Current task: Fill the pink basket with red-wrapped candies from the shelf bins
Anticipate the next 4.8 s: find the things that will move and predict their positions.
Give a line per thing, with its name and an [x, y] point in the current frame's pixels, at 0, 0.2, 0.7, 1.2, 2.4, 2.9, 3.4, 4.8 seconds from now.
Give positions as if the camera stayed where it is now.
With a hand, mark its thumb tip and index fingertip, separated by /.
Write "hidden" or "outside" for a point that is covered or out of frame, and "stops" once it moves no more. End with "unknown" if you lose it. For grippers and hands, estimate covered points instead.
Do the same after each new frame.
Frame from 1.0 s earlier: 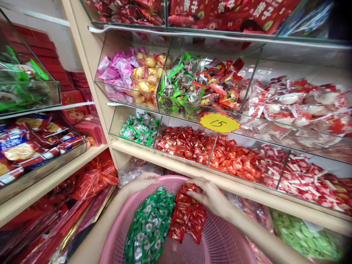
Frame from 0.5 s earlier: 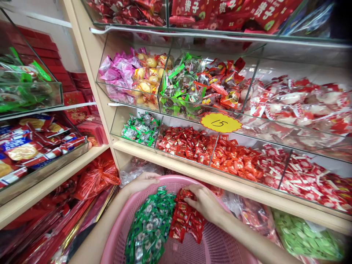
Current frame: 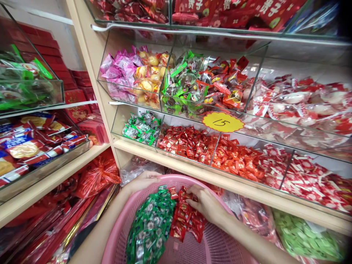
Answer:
pink plastic basket: [179, 229] [180, 229] [179, 229] [179, 230] [179, 226] [178, 219] stops
handful of red-wrapped candies: [189, 198] [188, 197] [172, 192] hidden hidden hidden hidden hidden
right hand: [189, 199]/[186, 196] [187, 195]/[186, 193] [171, 192]/[170, 183] unknown

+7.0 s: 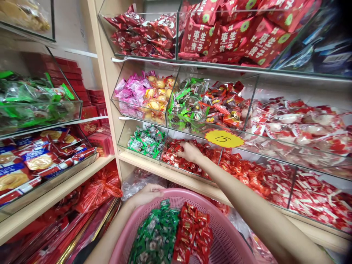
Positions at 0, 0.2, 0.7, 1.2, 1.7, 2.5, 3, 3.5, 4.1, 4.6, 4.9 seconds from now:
pink plastic basket: [183, 236] [182, 235] [181, 235] [180, 237] [180, 237] [181, 246] [183, 255] [183, 258] [182, 259] stops
handful of red-wrapped candies: [181, 151] [179, 153] [179, 154] [181, 153] [184, 156] [188, 160] [205, 220] [198, 258] [197, 263] [197, 262] outside
right hand: [177, 154]/[180, 149] [175, 154]/[178, 150] [177, 156]/[179, 152] [179, 155]/[181, 152] [179, 162]/[183, 160] [185, 166]/[190, 166] [202, 226]/[200, 218] outside/[197, 258] outside/[195, 250] outside/[197, 247] outside/[201, 250]

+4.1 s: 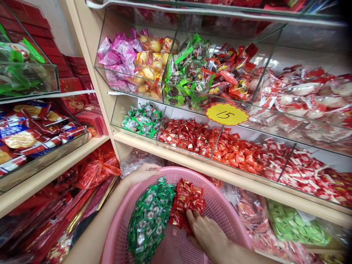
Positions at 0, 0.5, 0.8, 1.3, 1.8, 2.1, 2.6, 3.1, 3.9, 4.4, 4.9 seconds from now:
pink plastic basket: [177, 224] [177, 224] [177, 226] [177, 226] [177, 225] [177, 223] [176, 224] [177, 220] [177, 210] stops
right hand: [195, 233]/[189, 216] [197, 235]/[191, 214] [207, 237]/[194, 216] [208, 234]/[205, 234] [205, 239]/[204, 234] [200, 231]/[202, 229] [191, 228]/[195, 222] [188, 229]/[194, 222] [185, 143]/[182, 142] [183, 145]/[180, 139] [184, 145]/[183, 144]

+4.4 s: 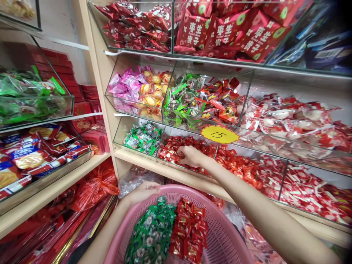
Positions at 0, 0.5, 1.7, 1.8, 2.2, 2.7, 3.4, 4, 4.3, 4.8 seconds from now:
pink plastic basket: [178, 235] [177, 232] [178, 232] [178, 233] [177, 232] [177, 232] [177, 236] [180, 247] stops
handful of red-wrapped candies: [181, 156] [182, 156] [184, 158] [184, 155] [180, 152] [177, 156] [178, 157] [197, 222] [196, 239] [195, 238]
right hand: [182, 162]/[179, 156] [184, 162]/[183, 161] [182, 163]/[185, 160] [180, 160]/[185, 157] [178, 155]/[180, 151] [177, 163]/[172, 158] [177, 163]/[176, 157] [196, 229]/[199, 227] [201, 248]/[198, 242] [201, 247]/[194, 234]

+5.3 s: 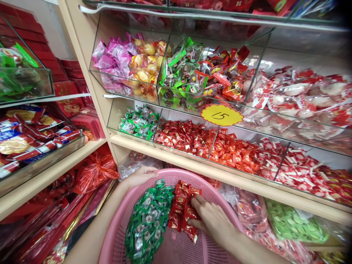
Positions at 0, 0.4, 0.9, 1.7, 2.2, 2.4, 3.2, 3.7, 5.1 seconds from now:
pink plastic basket: [175, 225] [175, 226] [175, 226] [175, 225] [176, 225] [176, 225] [176, 226] [176, 226] [174, 211]
handful of red-wrapped candies: [191, 213] [191, 213] [192, 212] [194, 207] [194, 206] [193, 207] hidden hidden hidden
right hand: [193, 220]/[195, 210] [192, 221]/[197, 211] [193, 216]/[197, 212] [194, 217]/[196, 200] [194, 214]/[193, 194] [192, 216]/[193, 197] [178, 207]/[179, 200] [177, 222]/[177, 213] [170, 145]/[163, 135]

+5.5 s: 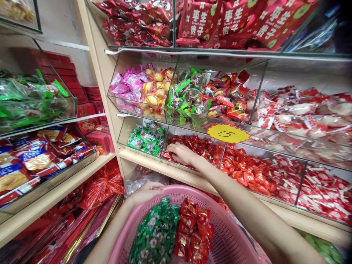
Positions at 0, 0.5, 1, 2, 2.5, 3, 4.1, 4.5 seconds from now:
handful of red-wrapped candies: [171, 154] [173, 147] [182, 152] [179, 155] [169, 154] stops
right hand: [173, 155]/[166, 153] [173, 150]/[171, 146] [177, 157]/[178, 152] [178, 160]/[178, 156] [170, 159]/[171, 156] [169, 159]/[171, 155] stops

